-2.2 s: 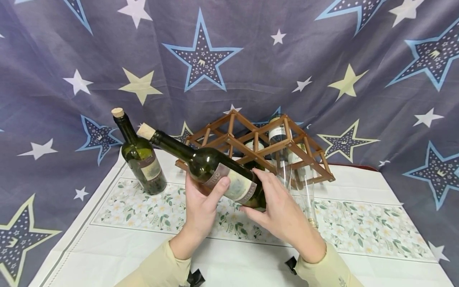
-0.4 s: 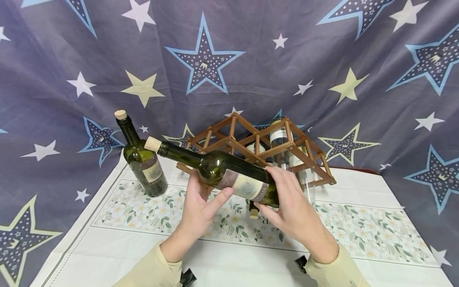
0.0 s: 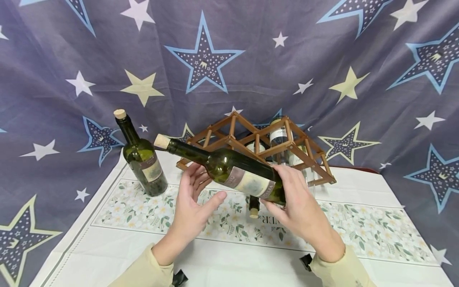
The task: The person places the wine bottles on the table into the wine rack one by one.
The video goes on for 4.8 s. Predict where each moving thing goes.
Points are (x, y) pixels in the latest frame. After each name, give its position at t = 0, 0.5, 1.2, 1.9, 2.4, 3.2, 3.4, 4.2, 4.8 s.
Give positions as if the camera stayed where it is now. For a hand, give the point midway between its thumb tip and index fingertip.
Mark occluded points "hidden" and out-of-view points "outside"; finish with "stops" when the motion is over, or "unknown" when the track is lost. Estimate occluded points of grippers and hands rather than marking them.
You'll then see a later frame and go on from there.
green wine bottle with cork: (231, 170) (239, 169) (243, 173) (240, 184) (235, 190) (232, 195) (231, 196) (226, 201) (221, 205)
left hand: (206, 176) (197, 181) (187, 181) (195, 183) (201, 185) (203, 189) (203, 191) (197, 198) (192, 206)
right hand: (262, 183) (269, 183) (275, 184) (275, 190) (274, 193) (272, 198) (271, 198) (267, 197) (263, 197)

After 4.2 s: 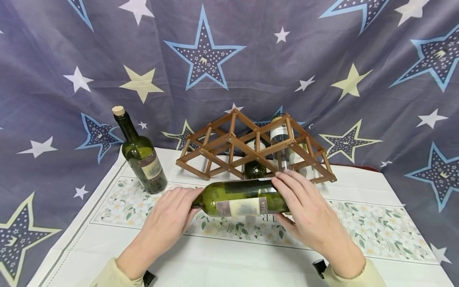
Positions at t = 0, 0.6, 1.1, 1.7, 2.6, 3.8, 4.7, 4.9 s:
green wine bottle with cork: (226, 200) (221, 204) (218, 204) (214, 204) (208, 199) (202, 192) stops
left hand: (197, 196) (192, 204) (189, 209) (184, 213) (179, 215) stops
right hand: (268, 196) (264, 196) (265, 193) (271, 190) (304, 182) (327, 181) stops

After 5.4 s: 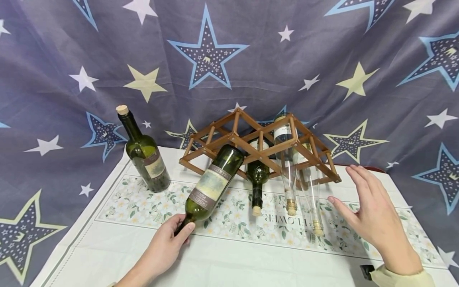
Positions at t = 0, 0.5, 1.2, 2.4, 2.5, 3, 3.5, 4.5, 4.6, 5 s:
green wine bottle with cork: (208, 191) (212, 191) (217, 190) (221, 185) (222, 185) (224, 180) (226, 175) (229, 169) (229, 169) (230, 165)
left hand: (190, 219) (194, 222) (202, 223) (208, 220) (208, 219) (211, 217) (213, 210) (218, 203) (219, 202) (220, 196)

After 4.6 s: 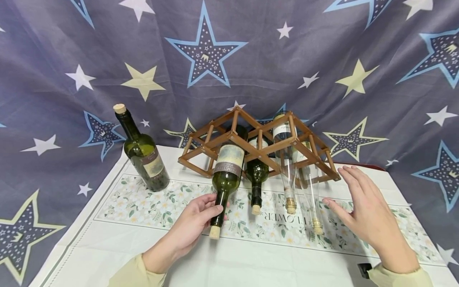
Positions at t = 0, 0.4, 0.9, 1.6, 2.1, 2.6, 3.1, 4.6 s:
green wine bottle with cork: (228, 167) (229, 164) (229, 160) (230, 157) (231, 154) (231, 152) (232, 150) (232, 146)
left hand: (218, 201) (219, 195) (220, 191) (222, 187) (223, 181) (223, 178) (224, 174) (225, 168)

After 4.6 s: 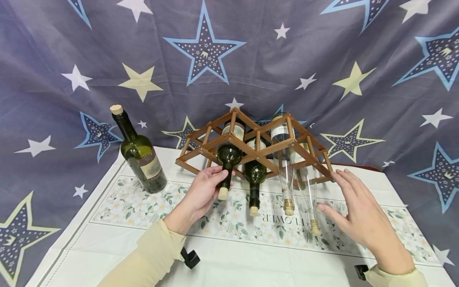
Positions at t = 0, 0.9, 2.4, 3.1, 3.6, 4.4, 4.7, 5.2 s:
left hand: (223, 169) (223, 167) (216, 168) (208, 166) (199, 166) (182, 168) (172, 168) (153, 163)

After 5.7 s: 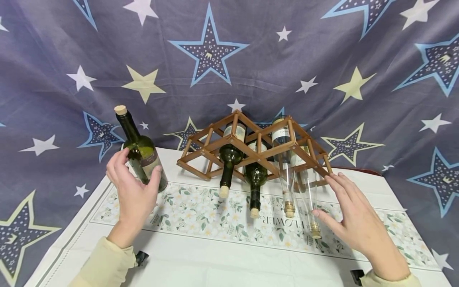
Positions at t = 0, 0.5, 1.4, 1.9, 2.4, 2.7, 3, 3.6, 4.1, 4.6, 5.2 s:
green wine bottle with cork: (142, 155) (142, 155) (142, 155) (142, 155) (142, 155) (141, 156) (139, 155) (137, 152) (136, 150) (136, 147) (136, 144)
left hand: (139, 157) (134, 154) (136, 150) (139, 153) (139, 154) (139, 154) (138, 153) (136, 149) (138, 148) (139, 146) (142, 143)

